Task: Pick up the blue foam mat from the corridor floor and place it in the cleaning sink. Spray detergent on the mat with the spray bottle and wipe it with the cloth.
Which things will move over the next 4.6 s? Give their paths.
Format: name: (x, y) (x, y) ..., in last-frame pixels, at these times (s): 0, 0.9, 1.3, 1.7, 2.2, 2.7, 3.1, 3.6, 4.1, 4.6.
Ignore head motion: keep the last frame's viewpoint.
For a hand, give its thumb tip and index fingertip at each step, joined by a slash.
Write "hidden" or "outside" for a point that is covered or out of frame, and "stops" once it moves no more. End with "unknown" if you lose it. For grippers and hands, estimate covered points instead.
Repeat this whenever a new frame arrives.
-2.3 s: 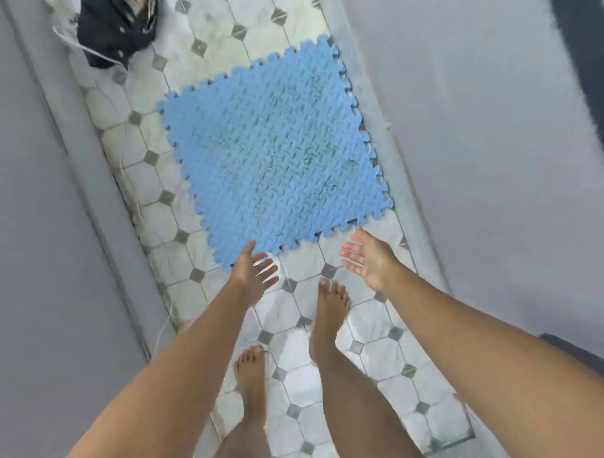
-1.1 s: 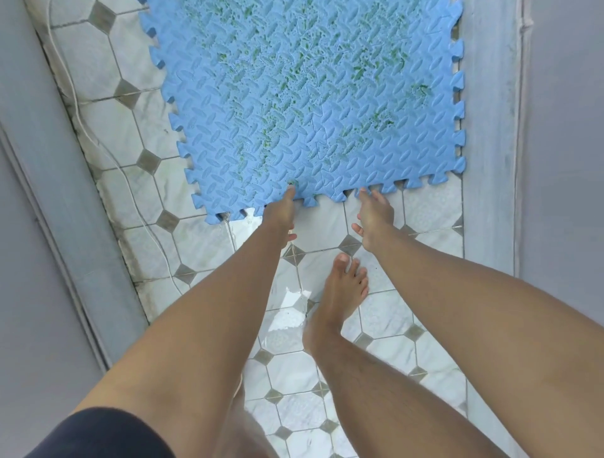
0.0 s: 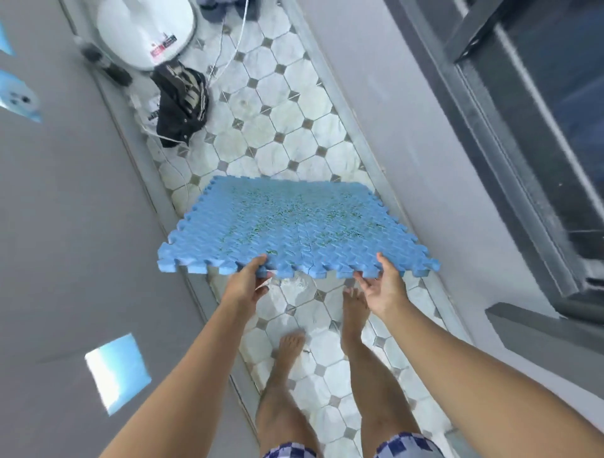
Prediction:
blue foam puzzle mat: (294, 219) outside outside outside outside outside outside outside stops
left hand: (267, 259)/(270, 262) outside outside outside outside outside outside outside unknown
right hand: (375, 254)/(372, 255) outside outside outside outside outside outside outside unknown

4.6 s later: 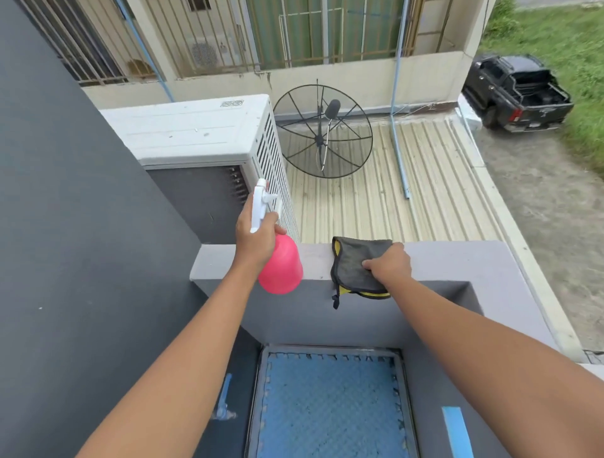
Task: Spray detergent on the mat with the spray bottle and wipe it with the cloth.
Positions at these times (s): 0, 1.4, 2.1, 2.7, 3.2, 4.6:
pink spray bottle: (277, 257) outside outside outside outside outside
gray and yellow cloth: (361, 267) (327, 449) (328, 424) (315, 428) outside outside
left hand: (268, 218)/(267, 183) outside outside outside outside outside
right hand: (365, 263)/(387, 255) (325, 451)/(328, 447) (322, 429)/(325, 425) (311, 433)/(315, 431) outside outside

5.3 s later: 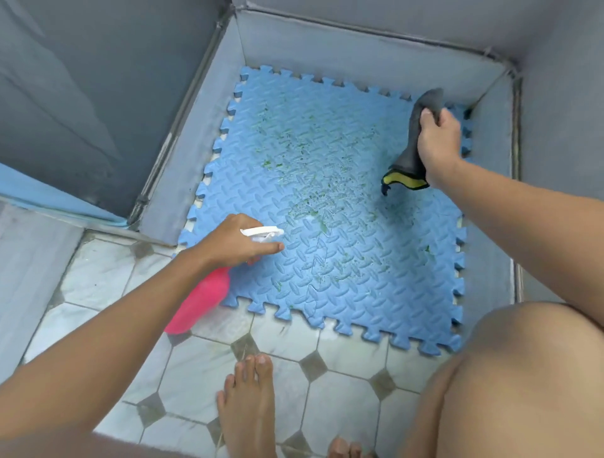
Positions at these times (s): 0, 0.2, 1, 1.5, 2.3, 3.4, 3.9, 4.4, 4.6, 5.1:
pink spray bottle: (200, 295) (197, 298) (171, 311) (161, 306) (164, 290) (258, 240) (253, 251) stops
gray and yellow cloth: (415, 146) (406, 155) (350, 158) (273, 288) (300, 309) (435, 204) (342, 272) (407, 289) (381, 277) (379, 234)
left hand: (282, 247)/(252, 251) (277, 246)/(248, 247) (255, 283)/(233, 284) (236, 248)/(227, 253) (232, 223)/(230, 219) (353, 250)/(329, 242) (337, 221)/(312, 215) (334, 220)/(305, 214) (339, 219)/(308, 214) (328, 203)/(302, 202)
right hand: (425, 111)/(417, 116) (417, 119)/(412, 133) (347, 137)/(352, 151) (290, 311)/(272, 310) (319, 330)/(304, 334) (429, 225)/(435, 212) (338, 295)/(349, 281) (402, 313)/(412, 301) (372, 278)/(384, 280) (367, 237)/(380, 237)

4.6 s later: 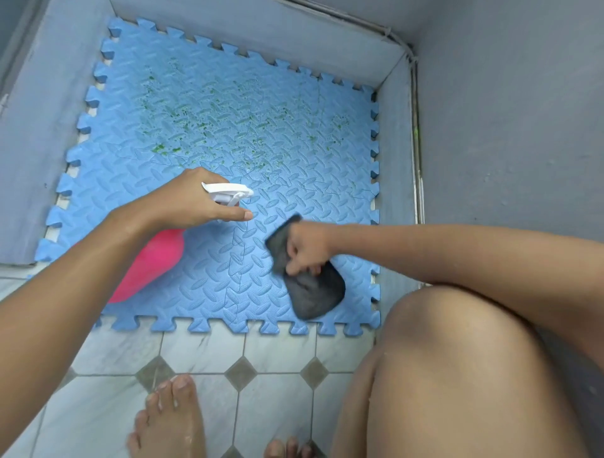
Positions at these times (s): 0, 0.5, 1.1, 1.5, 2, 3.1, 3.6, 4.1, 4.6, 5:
pink spray bottle: (148, 260) (149, 260) (108, 272) (73, 263) (44, 250) (56, 237) (53, 231) (61, 234) (50, 231) (40, 241)
gray and yellow cloth: (306, 269) (300, 224) (278, 206) (224, 212) (211, 209) stops
left hand: (254, 215)/(218, 210) (241, 196)/(210, 196) (154, 155)/(138, 184) (129, 150)/(115, 176) (108, 142)/(84, 165) (135, 135)/(101, 158) (151, 139)/(125, 166) (134, 128)/(106, 154) (110, 122)/(79, 141) (113, 134)/(89, 157)
right hand: (297, 272)/(309, 272) (288, 229)/(302, 228) (261, 217)/(271, 198) (224, 244)/(216, 207) (185, 233)/(201, 201) (184, 232)/(200, 200) (192, 228)/(198, 204) stops

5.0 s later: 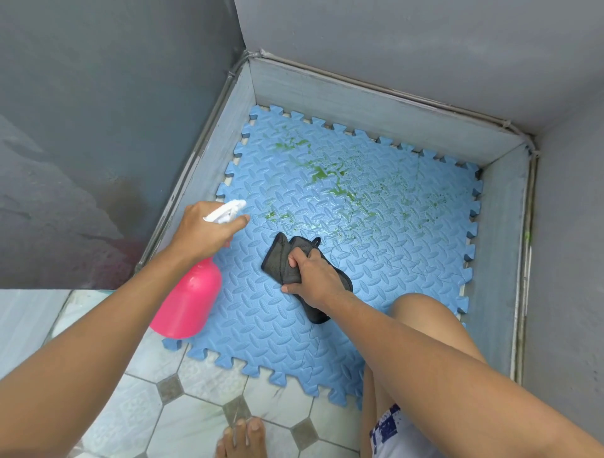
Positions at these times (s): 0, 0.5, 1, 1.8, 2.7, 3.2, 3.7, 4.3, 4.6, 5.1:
pink spray bottle: (188, 295) (183, 308) (190, 274) (224, 271) (252, 234) (252, 236) (246, 238) (239, 244) (237, 247) (245, 246)
gray and yellow cloth: (305, 274) (305, 273) (276, 182) (328, 238) stops
left hand: (246, 215)/(227, 231) (245, 229)/(217, 243) (201, 186)/(195, 202) (293, 212)/(267, 217) (325, 197)/(301, 198) (328, 201)/(305, 202) (307, 173)/(280, 187) (289, 165)/(263, 184) (297, 177)/(276, 195) (310, 184)/(289, 196)
right hand: (283, 291)/(296, 268) (283, 289)/(295, 268) (272, 196)/(266, 182) (329, 257)/(321, 238) (305, 263)/(315, 240) stops

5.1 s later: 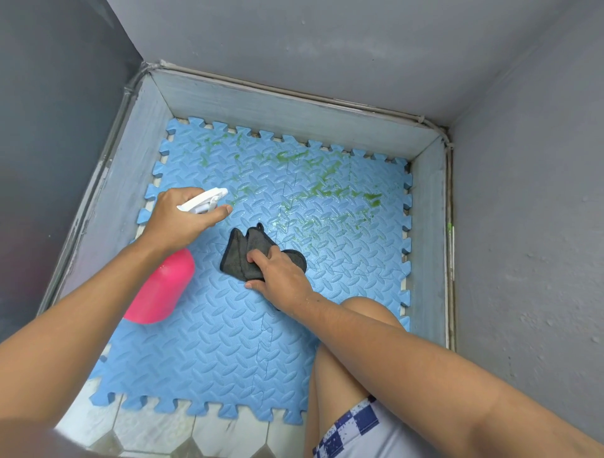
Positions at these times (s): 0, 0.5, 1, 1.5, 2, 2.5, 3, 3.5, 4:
pink spray bottle: (161, 283) (178, 271) (177, 269) (165, 273) (136, 299) (136, 304) (130, 306) (127, 310) (117, 313)
gray and yellow cloth: (260, 256) (365, 188) (362, 188) (386, 179) (225, 210) (371, 172) (262, 214) (294, 199) (332, 177)
left hand: (228, 204)/(208, 220) (247, 200)/(232, 207) (247, 199)/(225, 205) (227, 190)/(206, 207) (180, 207)/(156, 221) (182, 211)/(157, 226) (171, 211)/(147, 227) (169, 216)/(145, 229) (145, 210)/(120, 233)
right hand: (247, 284)/(251, 259) (351, 192)/(359, 183) (359, 193)/(364, 186) (381, 178)/(392, 166) (218, 234)/(216, 213) (361, 178)/(373, 171) (267, 197)/(261, 198) (289, 206)/(294, 183) (331, 178)/(344, 160)

